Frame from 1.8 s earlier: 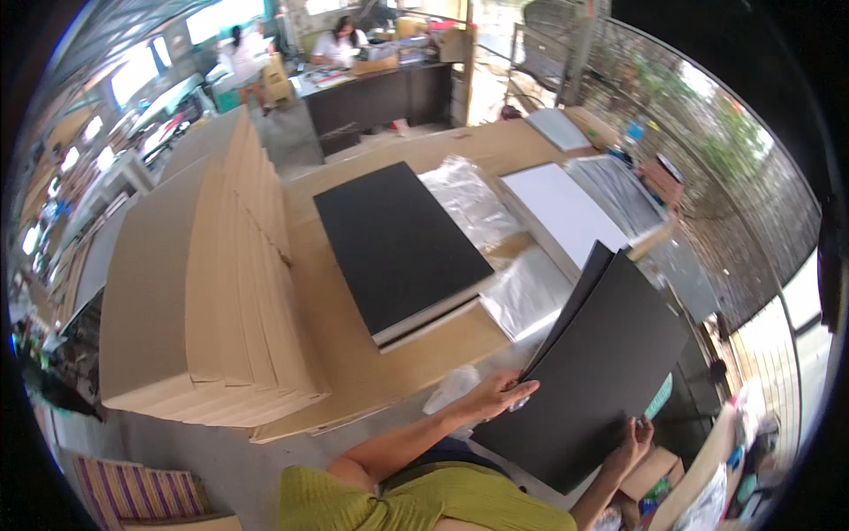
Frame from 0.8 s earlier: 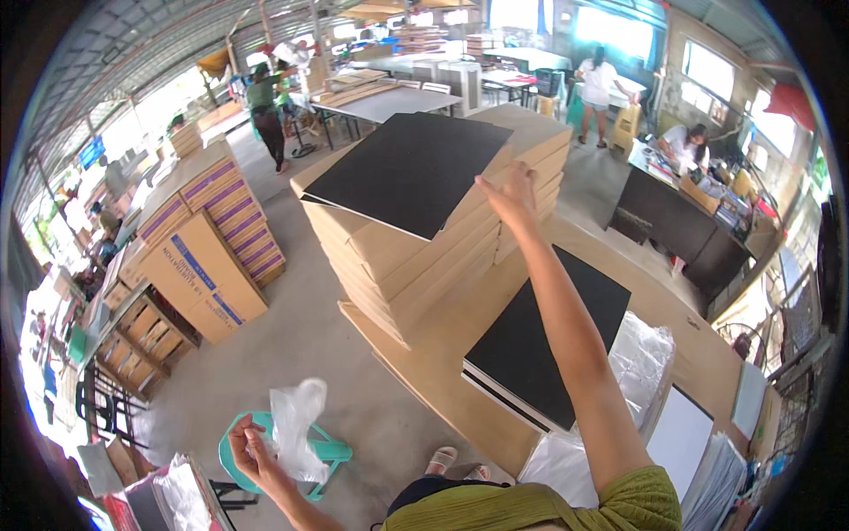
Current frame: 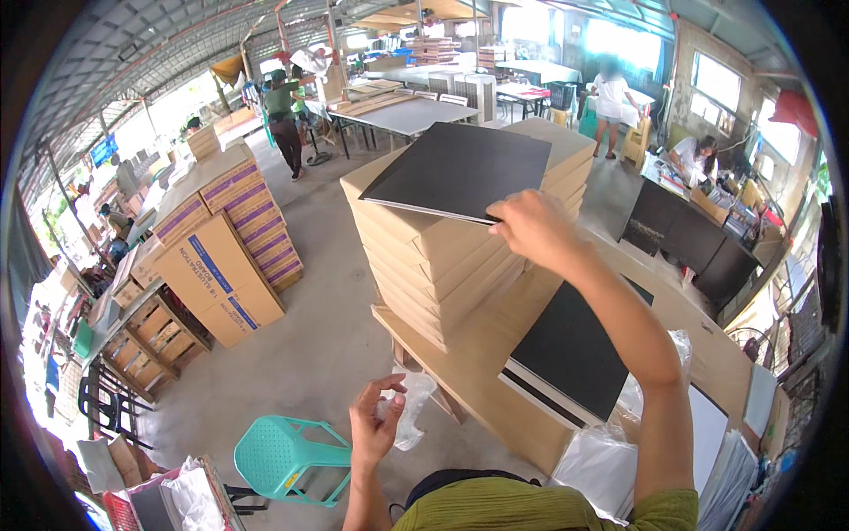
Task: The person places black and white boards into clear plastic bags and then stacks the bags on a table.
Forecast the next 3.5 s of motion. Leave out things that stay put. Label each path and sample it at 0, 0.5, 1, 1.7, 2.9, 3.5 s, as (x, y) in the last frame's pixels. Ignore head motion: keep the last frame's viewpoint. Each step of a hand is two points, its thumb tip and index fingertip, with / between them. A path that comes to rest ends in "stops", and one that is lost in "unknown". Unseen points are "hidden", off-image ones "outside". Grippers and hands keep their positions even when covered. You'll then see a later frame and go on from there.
black and white board: (464, 170) (457, 169) (585, 84) hidden (777, 415) (696, 461)
white board: (707, 431) (707, 431) (707, 431) (707, 431) (694, 399) (335, 312)
clear plastic bag: (411, 405) (388, 425) (399, 441) (603, 484) outside (384, 422)
left hand: (403, 394)/(398, 380) (384, 409)/(382, 396) (419, 435)/(420, 418) (626, 481)/(638, 469) (598, 496)/(577, 476) (273, 453)/(244, 446)
right hand: (502, 229)/(501, 221) (501, 219)/(487, 202) (672, 139)/(671, 108) unknown

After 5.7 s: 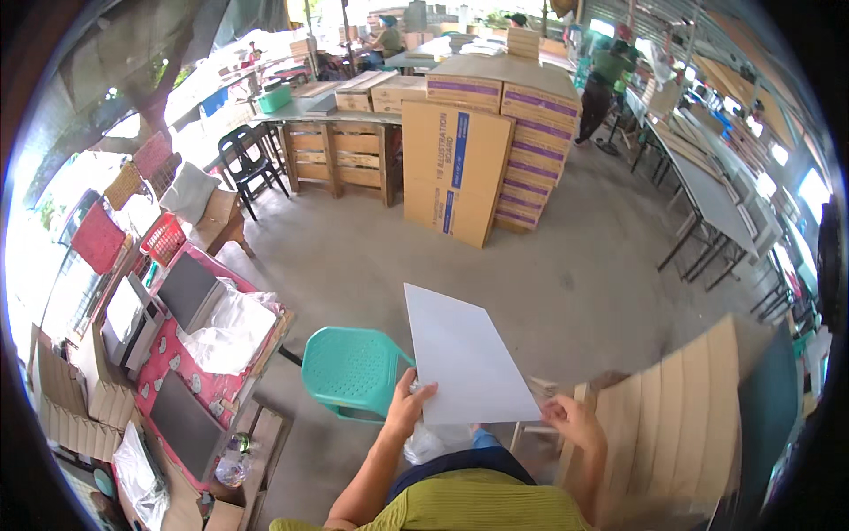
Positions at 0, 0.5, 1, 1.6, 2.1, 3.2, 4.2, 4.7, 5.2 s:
white board: (464, 358) (461, 173) (393, 116) (342, 90) (312, 87) (328, 89) hidden hidden hidden
clear plastic bag: (435, 442) (461, 267) (394, 186) (364, 125) (322, 117) (347, 115) (384, 123) (434, 166) (444, 287)
left hand: (436, 385)/(432, 376) (440, 229)/(432, 224) (370, 167)/(375, 171) (351, 117)/(350, 120) (315, 106)/(314, 108) (362, 107)/(368, 113) (402, 117)/(407, 120) (477, 131)/(481, 139) (472, 260)/(470, 268)
right hand: (542, 420)/(549, 409) (525, 226)/(520, 215) (435, 137)/(432, 131) (370, 106)/(370, 108) (378, 116)/(379, 117) (364, 108)/(369, 108) (380, 122)/(384, 126) (420, 172)/(419, 171) (400, 309)/(403, 313)

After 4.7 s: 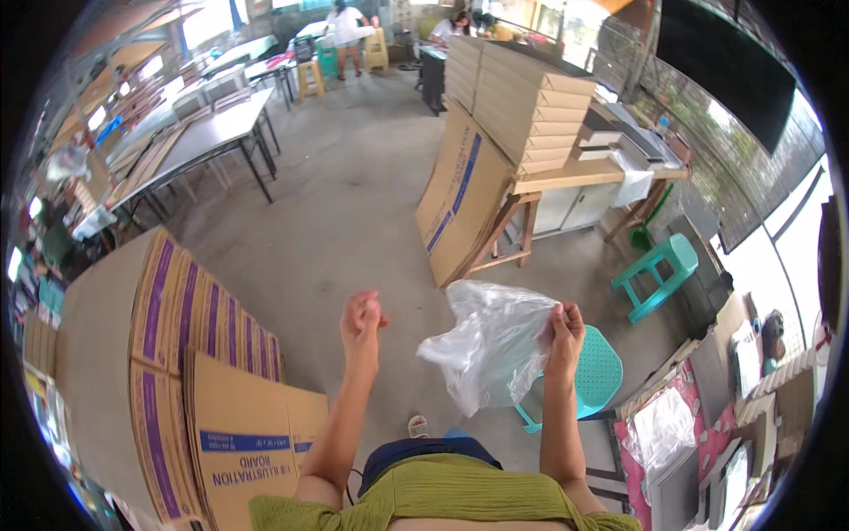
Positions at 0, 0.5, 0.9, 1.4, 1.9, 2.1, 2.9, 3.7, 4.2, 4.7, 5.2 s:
black and white board: hidden (636, 137) (636, 137) (636, 137) (636, 137) (636, 137) (636, 137) (633, 135) (647, 129) (659, 112) (642, 112)
clear plastic bag: (491, 342) (557, 262) (595, 179) (647, 150) (659, 134) (674, 156) (673, 143) (656, 146) (666, 136) (664, 109) (647, 110)
left hand: (384, 309)/(386, 306) (526, 263)/(529, 266) (600, 227)/(606, 227) (627, 155)/(629, 161) (645, 138)/(650, 141) (652, 158)/(654, 165) (648, 146)/(648, 148) (641, 157)/(631, 150) (660, 128)/(648, 121) (671, 108)/(659, 98) (640, 123)/(638, 122)
right hand: (557, 307)/(554, 312) (582, 303)/(579, 303) (607, 223)/(609, 205) (661, 209)/(655, 212) (681, 192)/(672, 194) (688, 203)/(684, 203) (687, 170)/(686, 170) (660, 157)/(658, 157) (666, 151)/(659, 150) (665, 111)/(662, 109) (653, 119)/(655, 124)

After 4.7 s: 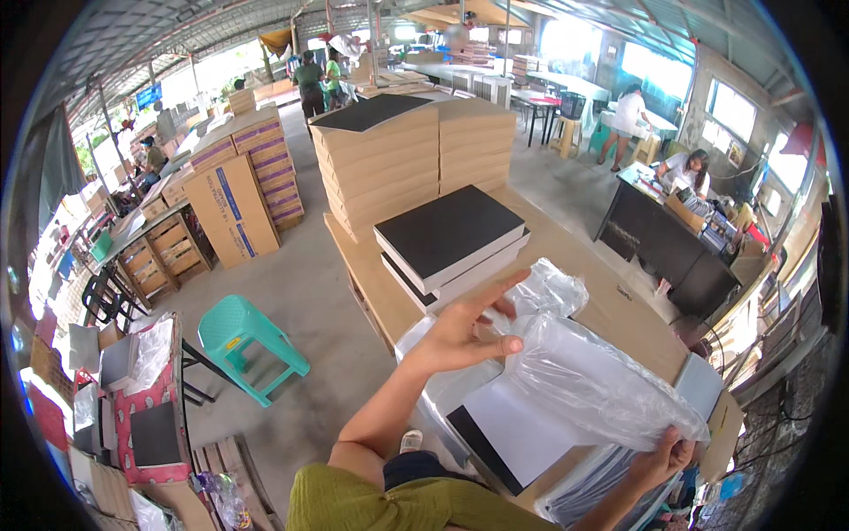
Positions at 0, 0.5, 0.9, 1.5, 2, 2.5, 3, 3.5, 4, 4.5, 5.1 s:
black and white board: (597, 385) (604, 360) (573, 342) (523, 387) (552, 386) (646, 447) (606, 432) stops
clear plastic bag: (597, 385) (603, 352) (566, 333) (518, 374) (556, 379) (649, 441) (606, 432) stops
clear plastic bag: hidden hidden hidden hidden (448, 361) (448, 361) (448, 361) (448, 361) (433, 356) (432, 356) (501, 381)
left hand: (525, 354)/(531, 285) (521, 348)/(524, 344) (517, 366)/(517, 339) (445, 407)/(459, 379) (430, 439)/(449, 427) (550, 488)/(560, 480) (541, 455)/(556, 444) (421, 339)/(418, 335) (443, 342)/(434, 335) (455, 353)/(454, 365) (425, 347)/(453, 349)
right hand: (669, 434)/(678, 424) (637, 422)/(626, 438) (587, 423)/(631, 402) (542, 491)/(556, 480) (541, 511)/(542, 496) outside outside (561, 404)/(563, 393) (449, 348)/(455, 339) (477, 343)/(476, 336) (562, 407)/(542, 399)

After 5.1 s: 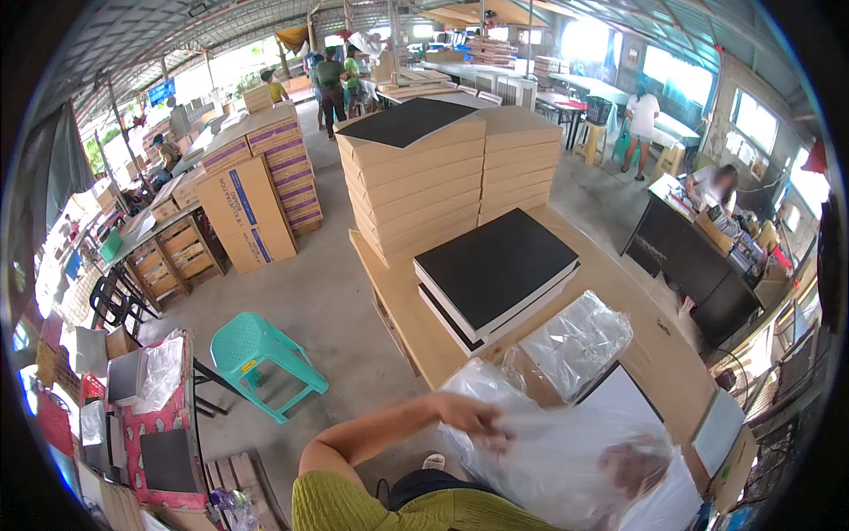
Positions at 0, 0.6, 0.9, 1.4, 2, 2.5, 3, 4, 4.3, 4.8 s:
black and white board: (617, 405) (617, 405) (617, 405) (598, 451) (604, 456) (646, 488) (675, 435) (588, 454) (581, 458) (591, 461)
clear plastic bag: (570, 458) (548, 454) (578, 480) (532, 500) (557, 502) (636, 486) (669, 435) (583, 453) (577, 456) (580, 460)
left hand: (495, 427)/(520, 421) (512, 392)/(522, 421) (529, 419)/(536, 433) (510, 455)/(524, 439) (539, 465)/(564, 432) (604, 445)/(631, 408) (600, 415)/(604, 404) (495, 460)/(515, 440) (481, 468)/(504, 441) (476, 495)/(498, 484)
right hand: (623, 480)/(605, 472) (626, 493)/(613, 479) (633, 517)/(628, 508) (560, 530)/(576, 520) outside/(590, 530) (694, 523)/(702, 511) (676, 502)/(690, 490) outside/(583, 528) outside outside

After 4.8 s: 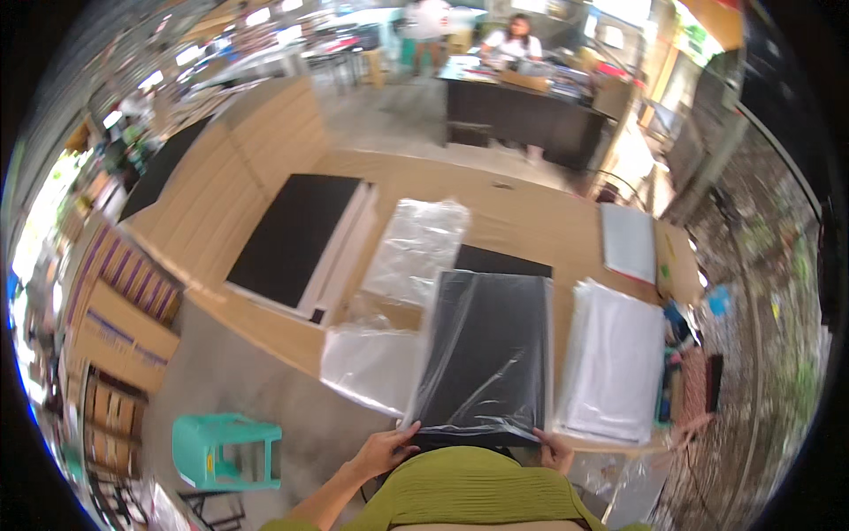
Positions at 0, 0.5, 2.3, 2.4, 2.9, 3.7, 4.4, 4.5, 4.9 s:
black and white board: (488, 356) (618, 361) (616, 372) stops
clear plastic bag: (486, 356) (617, 361) (615, 372) stops
left hand: (414, 446)/(423, 425) (552, 416)/(564, 405) (568, 439)/(580, 427) (568, 437)/(577, 426) (373, 349)/(373, 344) (359, 360)/(340, 338) (370, 349)/(362, 328) (372, 349)/(362, 327) (387, 343)/(399, 343)
right hand: (546, 442)/(540, 432) (648, 438)/(648, 424) (625, 443)/(643, 436) (616, 443)/(634, 433) (634, 415)/(640, 407) (370, 354)/(372, 344) (386, 342)/(386, 336) (388, 339)/(386, 334) (399, 329)/(396, 326)

